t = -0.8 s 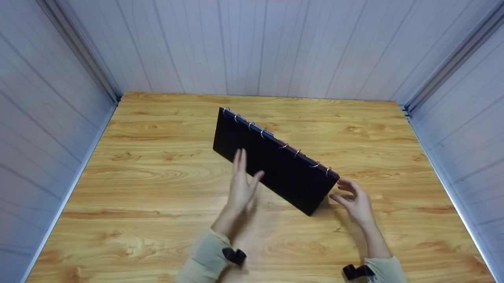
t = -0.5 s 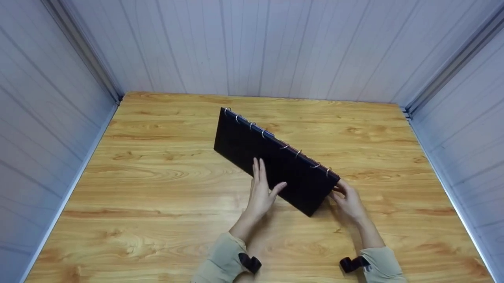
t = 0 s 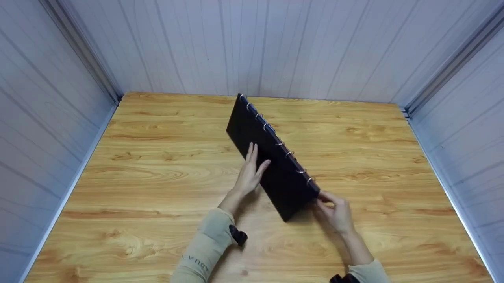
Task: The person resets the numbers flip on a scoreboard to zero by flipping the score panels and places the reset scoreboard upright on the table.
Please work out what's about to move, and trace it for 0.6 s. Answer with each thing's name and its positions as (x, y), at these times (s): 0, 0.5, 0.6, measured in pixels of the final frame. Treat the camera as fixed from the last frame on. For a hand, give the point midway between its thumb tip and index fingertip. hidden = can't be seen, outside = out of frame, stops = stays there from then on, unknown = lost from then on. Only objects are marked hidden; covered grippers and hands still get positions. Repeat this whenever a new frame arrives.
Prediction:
right hand: (314, 195) (290, 203) unknown

